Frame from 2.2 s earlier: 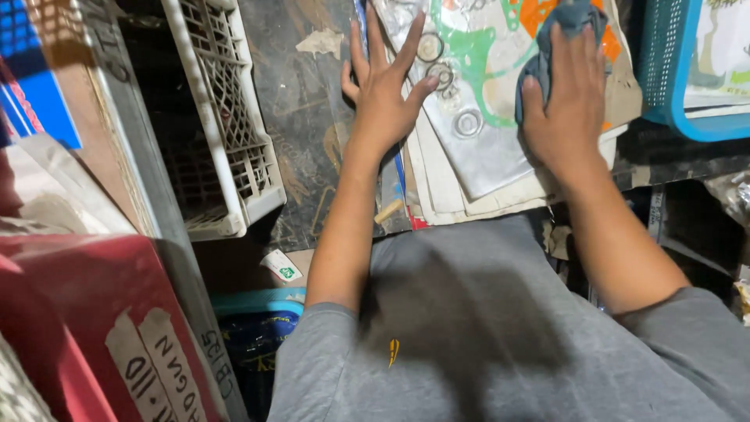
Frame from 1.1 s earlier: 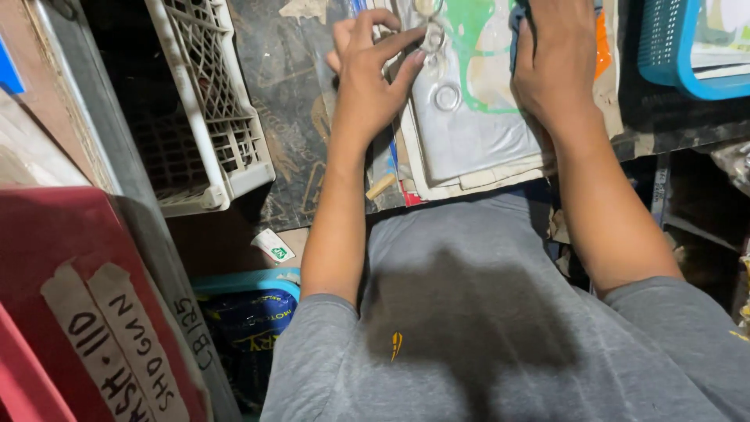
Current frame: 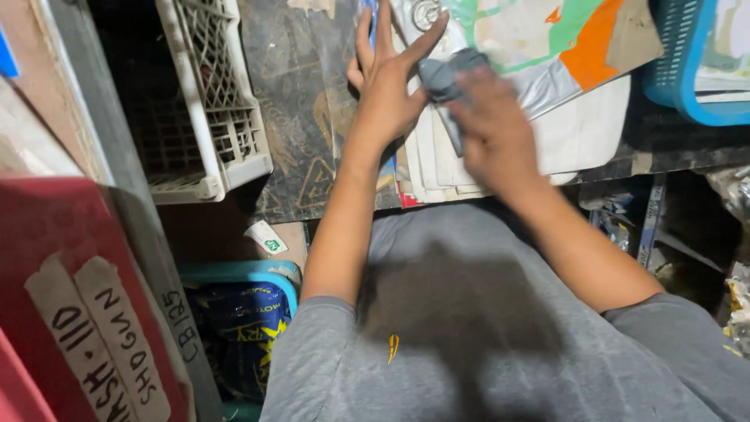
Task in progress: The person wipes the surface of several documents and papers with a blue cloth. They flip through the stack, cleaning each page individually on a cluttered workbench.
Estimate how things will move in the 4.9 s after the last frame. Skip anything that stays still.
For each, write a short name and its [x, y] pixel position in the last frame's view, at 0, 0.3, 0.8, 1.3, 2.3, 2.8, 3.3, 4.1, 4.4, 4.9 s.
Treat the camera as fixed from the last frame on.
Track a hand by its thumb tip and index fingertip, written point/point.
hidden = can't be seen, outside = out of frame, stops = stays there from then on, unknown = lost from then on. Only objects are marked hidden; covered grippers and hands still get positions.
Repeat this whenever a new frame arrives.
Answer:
blue cloth: [455, 76] [479, 75] [444, 121] [518, 66] [452, 130] [467, 96] [539, 33] [518, 16] [472, 24] outside
plastic packet of green and orange gaskets: [510, 23] [512, 26] [512, 25] [512, 25] [512, 25] [512, 25] [504, 22] [506, 53] [513, 60] [504, 59]
left hand: [436, 90]/[446, 20] [427, 101]/[444, 28] [414, 106]/[446, 29] [430, 113]/[443, 30] [426, 114]/[441, 28] [431, 118]/[443, 33] [418, 57]/[395, 6] [426, 116]/[416, 21] [431, 115]/[429, 40] [414, 74]/[415, 27]
right hand: [474, 115]/[465, 105] [477, 115]/[476, 80] [461, 143]/[444, 134] [514, 92]/[518, 59] [480, 140]/[471, 138] [493, 100]/[480, 88] [527, 71]/[528, 38] [506, 45]/outside [482, 68]/[464, 30] outside

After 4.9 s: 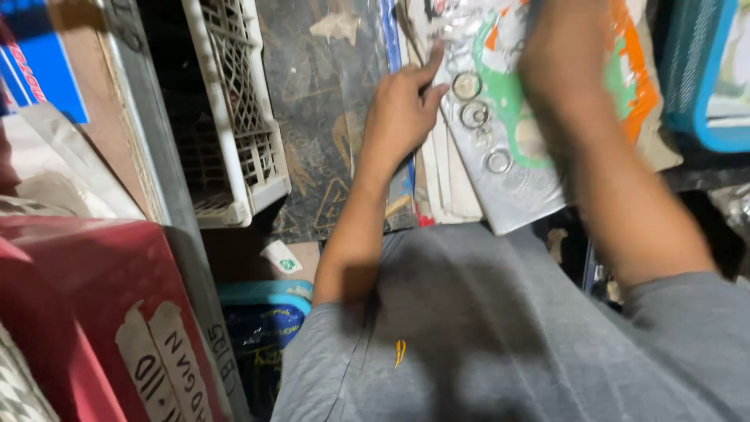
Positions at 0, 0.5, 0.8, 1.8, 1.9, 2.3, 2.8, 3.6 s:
blue cloth: [539, 14] [428, 27] [487, 10] [449, 23] [482, 21] [476, 16] [453, 7] [430, 12]
left hand: [440, 92]/[444, 47] [445, 105]/[433, 91] [461, 110]/[431, 66] [480, 120]/[420, 75] [486, 117]/[414, 48] [484, 118]/[412, 51] [487, 116]/[418, 55] [483, 118]/[424, 69]
right hand: [527, 22]/outside [453, 66]/[437, 40] [499, 42]/outside [453, 11]/[460, 10] outside [470, 1]/outside [444, 11]/outside [416, 22]/[443, 3]

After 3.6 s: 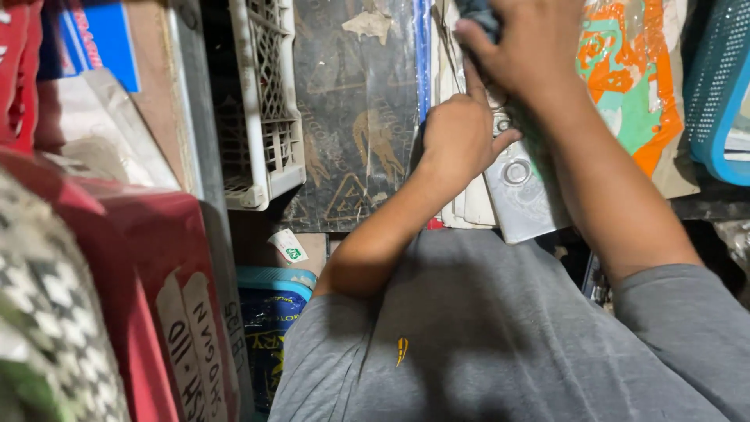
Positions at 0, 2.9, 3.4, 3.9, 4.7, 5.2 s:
blue cloth: [478, 19] [584, 27] [573, 46] [580, 62] [591, 87] [566, 128]
left hand: [513, 130]/[462, 75] [528, 132]/[475, 50] [526, 160]/[480, 43] [516, 161]/[471, 46] [487, 169]/[467, 46] [488, 169]/[469, 50]
right hand: [463, 27]/[492, 12] [595, 20]/[602, 2] [580, 44]/[587, 27] unknown

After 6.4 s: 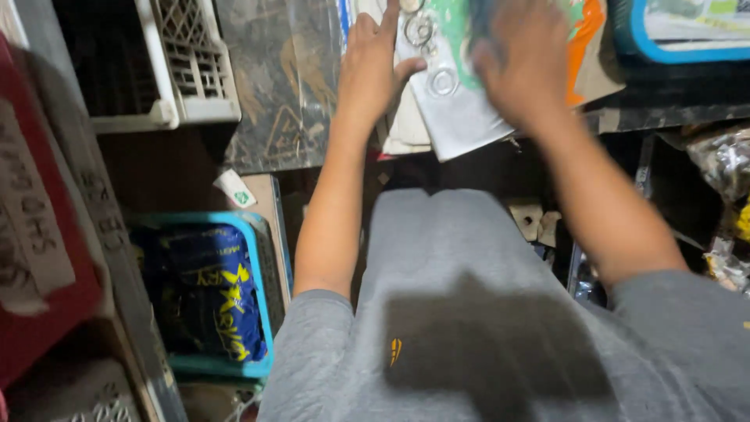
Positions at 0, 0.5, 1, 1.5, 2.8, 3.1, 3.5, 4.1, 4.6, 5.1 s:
blue cloth: [492, 29] [477, 39] [409, 58] [435, 38] [458, 22] [404, 64] [402, 49] [537, 2] [557, 4] outside
plastic packet of green and orange gaskets: [486, 23] [486, 23] [486, 23] [486, 23] [486, 23] [486, 23] [486, 23] [484, 16] [463, 28] outside
left hand: [420, 64]/outside [400, 81]/[387, 4] [391, 83]/outside [397, 81]/outside [398, 90]/[377, 3] [386, 84]/[375, 2] [387, 87]/outside [389, 71]/outside [417, 52]/[373, 3] outside
right hand: [473, 58]/[485, 14] [453, 58]/[459, 34] [393, 91]/[400, 58] [420, 72]/[425, 37] [470, 49]/[464, 21] [405, 105]/[396, 62] [408, 96]/[389, 57] [511, 28]/outside [532, 34]/outside outside

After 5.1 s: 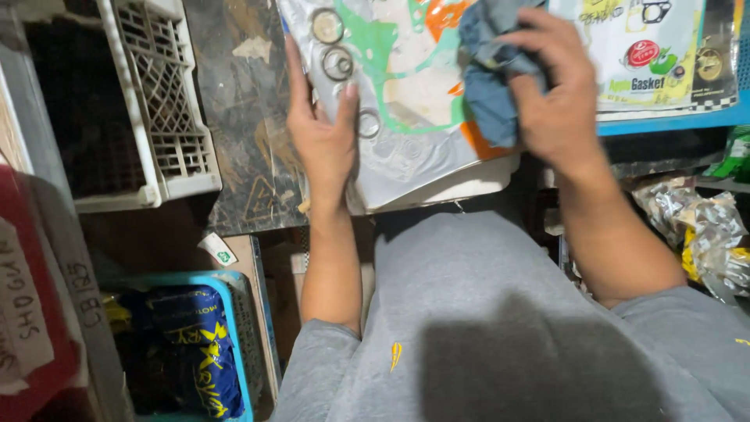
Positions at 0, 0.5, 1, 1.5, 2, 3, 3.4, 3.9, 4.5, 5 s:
blue cloth: [498, 68] [694, 22] [627, 24] [363, 94] [377, 86] [364, 91] [351, 102] [349, 53] [282, 58] [325, 31]
plastic packet of green and orange gaskets: [410, 64] [596, 20] [571, 51] stops
stack of white paper packets: [451, 185] [451, 185] [451, 185] [451, 185] [338, 106] [290, 106] [260, 104] [147, 89] stops
left hand: [355, 91]/[292, 43] outside [513, 17]/outside [333, 109]/[322, 84] [307, 112]/[268, 64] [309, 107]/[237, 62] [308, 107]/[240, 65] [301, 107]/[254, 62] [298, 110]/[254, 69] [297, 108]/[240, 65]
right hand: [519, 79]/[505, 44] [743, 3]/outside [656, 27]/outside [376, 119]/[367, 88] [365, 99]/[399, 50] [380, 92]/[401, 49] [358, 107]/[369, 63] [340, 82]/[345, 56] [302, 80]/[295, 65] [310, 28]/[330, 34]

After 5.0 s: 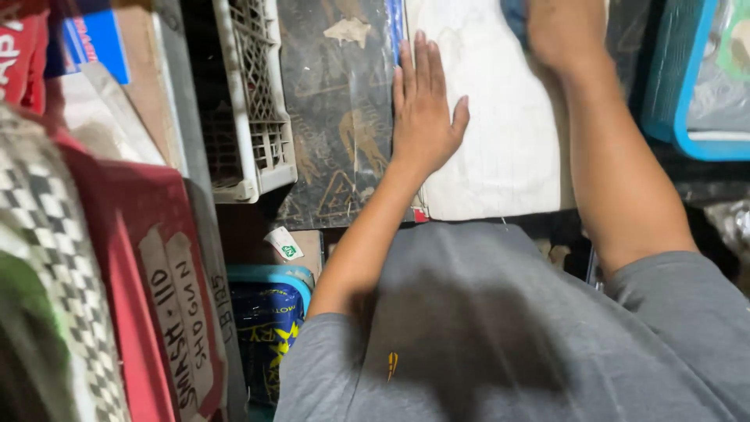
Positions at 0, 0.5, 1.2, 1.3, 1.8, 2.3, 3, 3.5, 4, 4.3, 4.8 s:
blue cloth: [518, 14] [488, 21] [445, 30] [555, 18] [548, 45] [497, 76] [504, 134] [535, 136] [567, 118] [523, 117] [487, 143]
left hand: [466, 97]/[429, 44] [471, 96]/[430, 43] [445, 103]/[425, 48] [445, 104]/[422, 42] [425, 90]/[433, 39] [441, 78]/[425, 34] [464, 73]/[453, 63] unknown

